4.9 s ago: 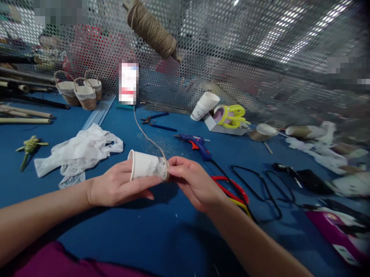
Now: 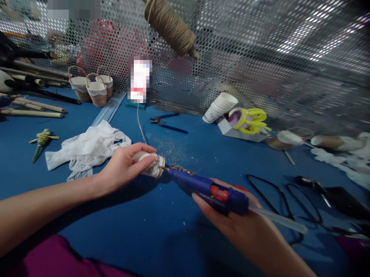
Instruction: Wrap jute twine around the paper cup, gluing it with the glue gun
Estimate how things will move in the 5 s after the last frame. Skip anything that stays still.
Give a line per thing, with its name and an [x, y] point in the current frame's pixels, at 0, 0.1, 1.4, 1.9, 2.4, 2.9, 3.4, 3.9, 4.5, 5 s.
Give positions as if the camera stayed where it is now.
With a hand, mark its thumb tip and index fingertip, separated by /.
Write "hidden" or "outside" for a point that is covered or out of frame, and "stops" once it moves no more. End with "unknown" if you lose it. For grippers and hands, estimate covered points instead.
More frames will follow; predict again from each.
blue hot glue gun: [209, 191] [209, 191] [210, 193] [213, 191] [215, 187] [216, 186] [216, 187] [216, 190] [212, 194] [210, 194]
left hand: [154, 157]/[154, 155] [154, 157]/[154, 155] [155, 155]/[154, 154] [156, 159]/[156, 156] [154, 163]/[156, 158] [153, 166]/[157, 158] [153, 165]/[157, 158] [152, 161]/[156, 157] [153, 158]/[154, 154] [153, 158]/[154, 155]
right hand: [202, 191]/[190, 186] [200, 193]/[194, 193] [202, 195]/[197, 203] [204, 192]/[197, 196] [200, 191]/[199, 185] [203, 192]/[201, 190] [201, 191]/[199, 187] [202, 197]/[202, 188] [203, 197]/[198, 203] [201, 196]/[199, 202]

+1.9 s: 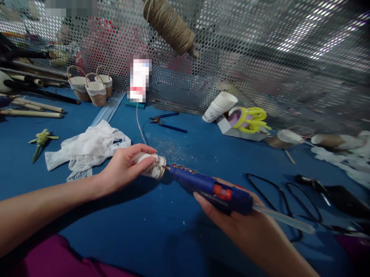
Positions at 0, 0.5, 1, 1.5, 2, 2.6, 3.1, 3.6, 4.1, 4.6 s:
left hand: [155, 158]/[155, 155] [154, 162]/[155, 158] [152, 165]/[156, 158] [152, 165]/[156, 158] [152, 161]/[155, 157] [153, 158]/[153, 154] [152, 157]/[153, 154] [154, 156]/[153, 155] [154, 158]/[154, 156] [153, 160]/[154, 156]
right hand: [204, 192]/[197, 196] [200, 191]/[198, 184] [203, 191]/[201, 189] [200, 191]/[198, 187] [201, 197]/[201, 188] [202, 196]/[198, 203] stops

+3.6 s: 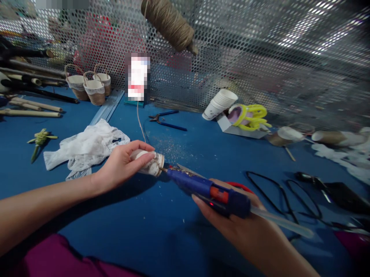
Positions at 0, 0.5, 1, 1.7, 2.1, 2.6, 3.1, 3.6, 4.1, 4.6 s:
white paper cup: [148, 162] [149, 163] [149, 164] [151, 161] [152, 162] [152, 162] [151, 160] [152, 163] [153, 167] [154, 172]
blue hot glue gun: [210, 192] [212, 192] [215, 188] [219, 183] [219, 183] [219, 184] [240, 168] [207, 138] [204, 145] [204, 145]
jute twine strand: [142, 129] [142, 129] [142, 129] [145, 128] [147, 128] [148, 128] [145, 127] [145, 128] [148, 131] [179, 119]
left hand: [153, 155]/[153, 154] [153, 156]/[153, 155] [153, 158]/[154, 155] [154, 170]/[158, 163] [156, 175]/[159, 168] [155, 173]/[159, 166] [150, 165]/[154, 158] [153, 167]/[157, 160] [158, 179]/[162, 170] [158, 169]/[159, 158]

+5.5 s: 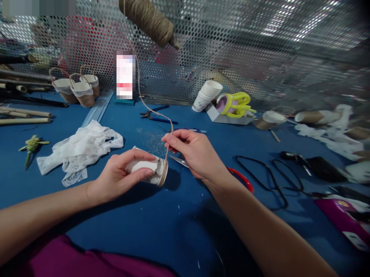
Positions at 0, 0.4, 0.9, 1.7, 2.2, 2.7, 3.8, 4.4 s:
white paper cup: [148, 168] [148, 167] [147, 165] [144, 165] [144, 164] [138, 152] [147, 156] [152, 166]
jute twine strand: [158, 114] [156, 116] [154, 117] [150, 119] [148, 119] [137, 123] [146, 123] [140, 127]
left hand: [151, 169]/[154, 161] [149, 171]/[153, 161] [147, 168]/[151, 161] [147, 158]/[147, 154] [147, 155]/[147, 151] [141, 143]/[142, 141] [147, 149]/[152, 141] [151, 165]/[158, 155]
right hand: [163, 136]/[164, 141] [160, 140]/[161, 145] [157, 143]/[158, 149] [154, 145]/[156, 153] [155, 144]/[155, 150] [151, 163]/[153, 159] [167, 161]/[168, 163] [169, 150]/[151, 148]

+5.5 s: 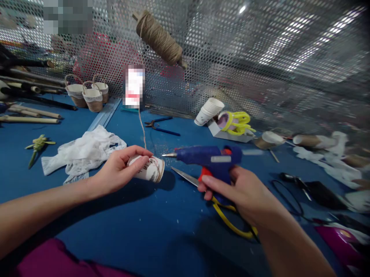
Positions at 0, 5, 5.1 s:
blue hot glue gun: [210, 160] [210, 192] [212, 192]
right hand: [199, 174]/[201, 176] [206, 204]/[197, 200] [208, 204]/[198, 200]

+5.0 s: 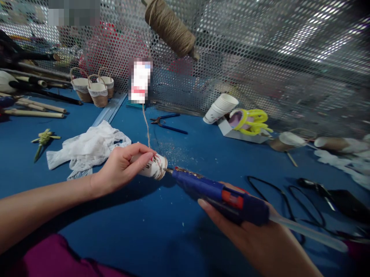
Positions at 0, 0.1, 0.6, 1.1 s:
left hand: [151, 155]/[154, 158] [151, 158]/[156, 160] [151, 166]/[158, 166] [150, 164]/[157, 164]
right hand: [215, 209]/[205, 204] [217, 210]/[206, 204] [211, 194]/[205, 196] unknown

